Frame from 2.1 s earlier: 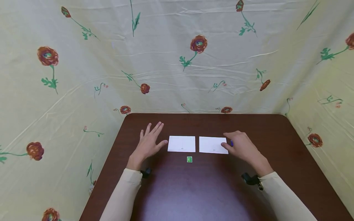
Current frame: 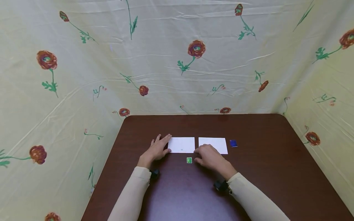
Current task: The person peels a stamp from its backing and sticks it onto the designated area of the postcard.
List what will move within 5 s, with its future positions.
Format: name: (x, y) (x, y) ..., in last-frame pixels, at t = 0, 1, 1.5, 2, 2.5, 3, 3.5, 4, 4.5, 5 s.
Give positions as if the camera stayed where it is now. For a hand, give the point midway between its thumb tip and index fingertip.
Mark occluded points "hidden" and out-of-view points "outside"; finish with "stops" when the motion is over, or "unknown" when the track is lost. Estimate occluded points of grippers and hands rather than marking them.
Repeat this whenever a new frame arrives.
right hand: (190, 158) (186, 160) (186, 160) (186, 160) (187, 160) (185, 161) (183, 159) (182, 158) (181, 156) (181, 153)

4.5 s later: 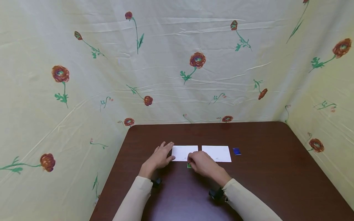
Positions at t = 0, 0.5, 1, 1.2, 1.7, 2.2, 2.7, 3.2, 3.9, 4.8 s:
green postage stamp: (189, 166) (189, 162) (189, 159) (189, 158) stops
left hand: (169, 150) (173, 150) (179, 154) (181, 155) (182, 158) (180, 158) (181, 156) stops

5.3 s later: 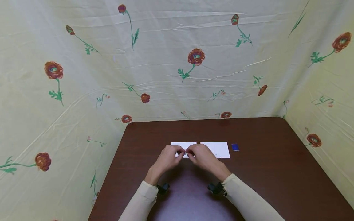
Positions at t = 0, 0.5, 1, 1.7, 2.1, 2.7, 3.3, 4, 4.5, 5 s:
small white stamp backing paper: hidden hidden hidden (189, 154) (191, 154) (193, 160) (190, 178) stops
right hand: (182, 154) (180, 155) (181, 155) (185, 155) (188, 155) (189, 160) (188, 176) (190, 175) (189, 170) (185, 161)

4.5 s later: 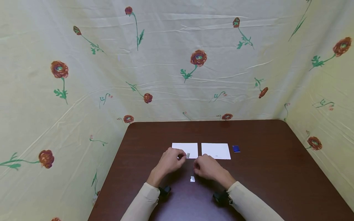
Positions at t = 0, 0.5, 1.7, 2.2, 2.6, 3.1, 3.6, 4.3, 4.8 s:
green postage stamp: (188, 155) (189, 157) (188, 158) (189, 157) (189, 157) (190, 157) (190, 155) (191, 147) (192, 142)
left hand: (181, 157) (182, 158) (182, 158) (183, 158) (183, 157) (182, 155) (182, 154) (183, 147) (184, 141)
right hand: (190, 170) (186, 161) (185, 158) (186, 156) (186, 156) (187, 156) (187, 154) (188, 146) (189, 141)

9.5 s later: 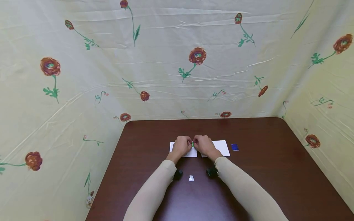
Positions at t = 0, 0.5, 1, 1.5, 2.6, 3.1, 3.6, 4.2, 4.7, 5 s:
left hand: (185, 144) (185, 144) (186, 144) (186, 144) (186, 143) (187, 139) (189, 136) (195, 142) (198, 147) (198, 149)
right hand: (189, 143) (189, 143) (189, 144) (189, 144) (191, 144) (193, 139) (197, 135) (207, 136) (215, 137) (219, 138)

